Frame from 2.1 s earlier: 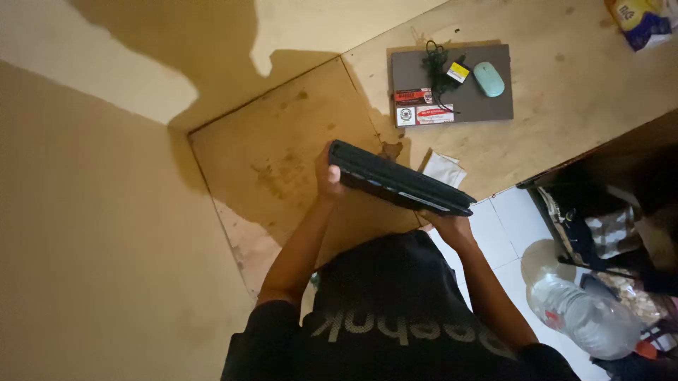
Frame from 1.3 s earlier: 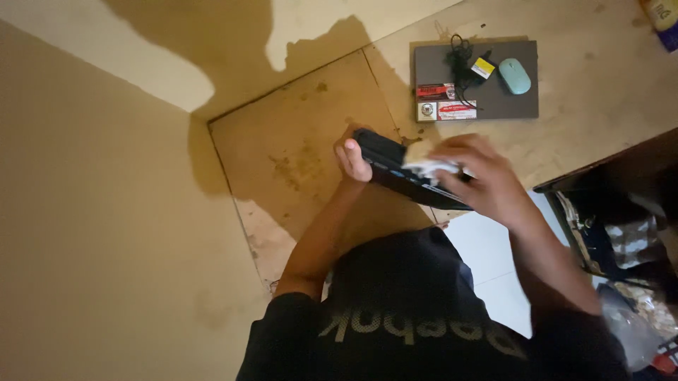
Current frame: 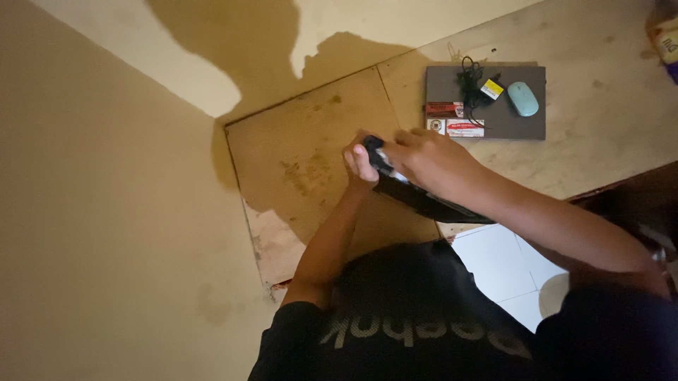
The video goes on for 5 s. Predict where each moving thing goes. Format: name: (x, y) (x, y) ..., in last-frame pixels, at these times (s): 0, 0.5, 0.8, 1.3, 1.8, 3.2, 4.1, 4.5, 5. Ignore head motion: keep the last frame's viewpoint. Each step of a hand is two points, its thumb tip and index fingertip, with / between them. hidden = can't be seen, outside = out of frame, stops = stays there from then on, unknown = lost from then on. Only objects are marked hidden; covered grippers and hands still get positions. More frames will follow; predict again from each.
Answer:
black laptop: (424, 199) (428, 198) (416, 188) (406, 187) (407, 179) (394, 183) (393, 189) (389, 191) (398, 189)
crumpled white tissue: (390, 167) (377, 163) (427, 184) (413, 179) (480, 203) (499, 211) (442, 218) (440, 218) (452, 214)
left hand: (357, 144)/(373, 154) (352, 144)/(373, 140) (347, 140)/(359, 150) (348, 138)/(365, 151) (344, 141)/(363, 149) (342, 150)/(336, 130) (339, 141)/(365, 148) (345, 139)/(368, 146) (339, 141)/(357, 148)
right hand: (395, 162)/(396, 163) (368, 149)/(371, 148) (433, 177)/(429, 176) (407, 162)/(406, 164) (480, 195)/(476, 196) (493, 208)/(491, 202) (443, 220)/(437, 211) (443, 210)/(444, 220) (448, 222)/(441, 215)

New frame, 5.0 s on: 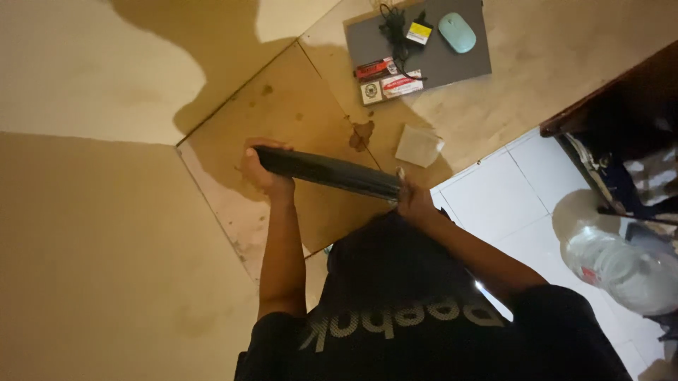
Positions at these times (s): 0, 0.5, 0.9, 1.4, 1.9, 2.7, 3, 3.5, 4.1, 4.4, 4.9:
black laptop: (329, 173) (332, 173) (328, 188) (322, 182) (320, 175) (317, 183) (322, 187) (324, 183) (316, 180) (328, 170) (334, 166)
crumpled white tissue: (400, 178) (409, 189) (365, 201) (344, 203) (335, 195) (277, 202) (288, 133) (275, 144) (297, 134) (319, 119) (328, 116)
left hand: (243, 148)/(266, 148) (257, 141)/(274, 145) (275, 146)/(290, 152) (267, 132)/(282, 133) (263, 119)/(279, 117) (246, 143)/(246, 121) (252, 151)/(253, 146) (254, 145)/(264, 143) (251, 124)/(265, 111) (269, 112)/(277, 111) (326, 148)/(288, 134)
right hand: (397, 188)/(391, 181) (408, 179)/(405, 173) (369, 200)/(363, 189) (346, 196)/(334, 187) (338, 213)/(337, 191) (293, 222)/(269, 211) (290, 138)/(277, 123) (278, 151)/(265, 136) (299, 140)/(288, 120) (318, 123)/(311, 105) (328, 118)/(318, 105)

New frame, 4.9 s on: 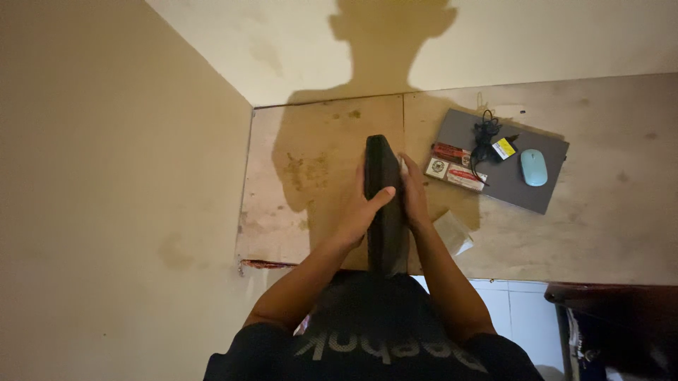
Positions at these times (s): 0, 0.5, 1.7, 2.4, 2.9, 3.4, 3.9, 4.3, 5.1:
black laptop: (386, 207) (383, 206) (365, 210) (351, 215) (349, 212) (363, 207) (382, 202) (382, 198) (401, 206)
crumpled white tissue: (404, 166) (399, 156) (390, 206) (380, 214) (362, 178) (400, 205) (403, 221) (391, 215) (407, 240)
left hand: (397, 189)/(369, 159) (392, 187)/(368, 159) (356, 186)/(338, 164) (336, 190)/(337, 189) (347, 194)/(330, 193) (382, 188)/(355, 164) (391, 189)/(370, 152) (400, 190)/(381, 150) (424, 197)/(395, 145)
right hand: (404, 168)/(401, 153) (398, 152)/(400, 143) (390, 213)/(391, 194) (378, 221)/(382, 202) (357, 193)/(367, 171) (396, 208)/(409, 200) (390, 216)/(400, 206) (384, 231)/(397, 201) (397, 248)/(408, 221)

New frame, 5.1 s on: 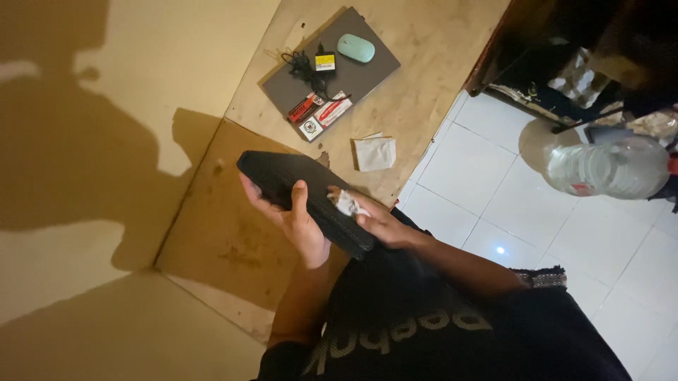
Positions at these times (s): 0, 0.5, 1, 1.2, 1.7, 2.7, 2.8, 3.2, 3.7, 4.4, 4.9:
black laptop: (307, 198) (310, 194) (313, 199) (307, 202) (300, 208) (314, 197) (314, 198) (322, 196) (318, 197) (285, 246) (279, 256)
crumpled white tissue: (347, 203) (336, 200) (336, 175) (311, 166) (336, 185) (349, 186) (354, 191) (376, 197) (375, 205) (330, 188) (295, 225)
left hand: (309, 173)/(245, 169) (314, 169)/(250, 164) (305, 174)/(243, 169) (303, 178)/(239, 175) (288, 195)/(229, 191) (298, 185)/(236, 179) (296, 184)/(235, 173) (299, 178)/(285, 153) (300, 177)/(274, 162) (279, 251)/(205, 255) (263, 270)/(205, 271)
right hand: (349, 218)/(332, 190) (346, 217)/(323, 185) (333, 175)/(325, 168) (312, 174)/(304, 160) (342, 191)/(330, 178) (338, 185)/(346, 173) (344, 189)/(347, 177) (382, 208)/(373, 183) (364, 242)/(367, 196) (338, 189)/(325, 173) (269, 188)/(260, 179)

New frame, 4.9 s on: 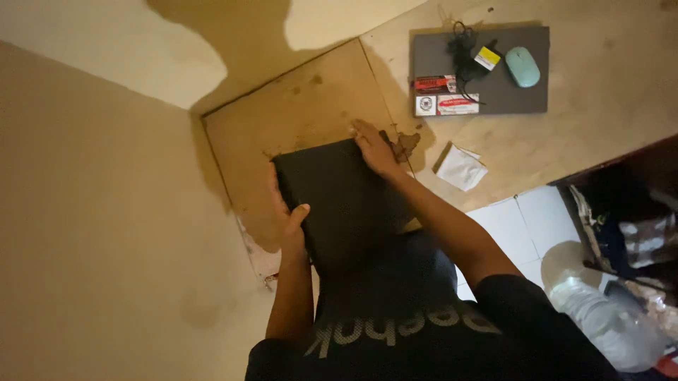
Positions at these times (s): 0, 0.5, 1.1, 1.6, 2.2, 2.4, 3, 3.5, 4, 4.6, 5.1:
black laptop: (341, 201) (343, 198) (343, 199) (346, 198) (363, 203) (373, 209) (410, 217) (411, 226) (419, 227) (440, 235) (447, 239)
crumpled white tissue: (362, 184) (301, 197) (314, 159) (324, 131) (342, 161) (363, 183) (388, 213) (436, 209) (483, 209) (504, 226) (505, 228)
left hand: (319, 202)/(275, 166) (319, 202)/(271, 164) (317, 197)/(272, 160) (320, 197)/(279, 158) (331, 217)/(303, 173) (334, 229)/(318, 180) (355, 231)/(344, 202) (383, 236)/(369, 211) (421, 245)/(392, 209) (468, 265)/(435, 225) (486, 275)/(453, 230)
right hand: (356, 135)/(352, 121) (311, 210)/(294, 185) (368, 129)/(366, 121) (319, 128)/(320, 140) (329, 172)/(334, 156) (344, 199)/(354, 171) (380, 231)/(392, 222) (443, 223)/(428, 213) (496, 224)/(473, 216) (515, 244)/(490, 219) (517, 247)/(491, 221)

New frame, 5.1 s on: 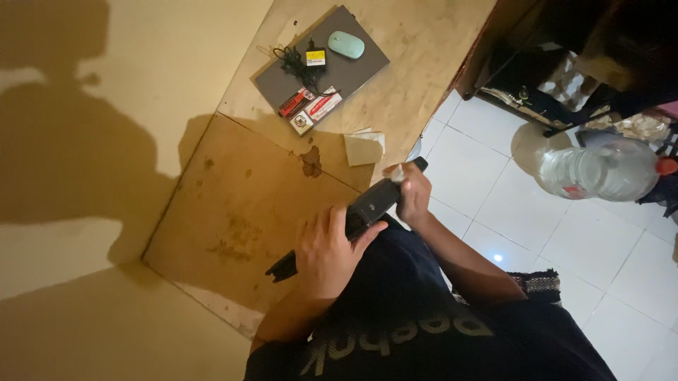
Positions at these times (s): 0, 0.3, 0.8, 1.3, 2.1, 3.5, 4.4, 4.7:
black laptop: (352, 217) (356, 217) (350, 219) (340, 220) (278, 208) (272, 197) (261, 206) (259, 212)
crumpled white tissue: (395, 174) (390, 184) (404, 157) (407, 164) (358, 219) (341, 222) (287, 210) (270, 228)
left hand: (388, 225)/(344, 209) (397, 228)/(352, 210) (392, 227)/(346, 208) (340, 243)/(306, 225) (188, 180)/(201, 181) (259, 171)/(213, 179) (244, 195)/(226, 214) (220, 212)/(213, 227)
right hand: (411, 181)/(385, 175) (403, 194)/(379, 188) (414, 153)/(399, 162) (415, 157)/(405, 167) (345, 233)/(356, 212) (330, 236)/(339, 216) (280, 211)/(276, 196) (283, 238)/(258, 227)

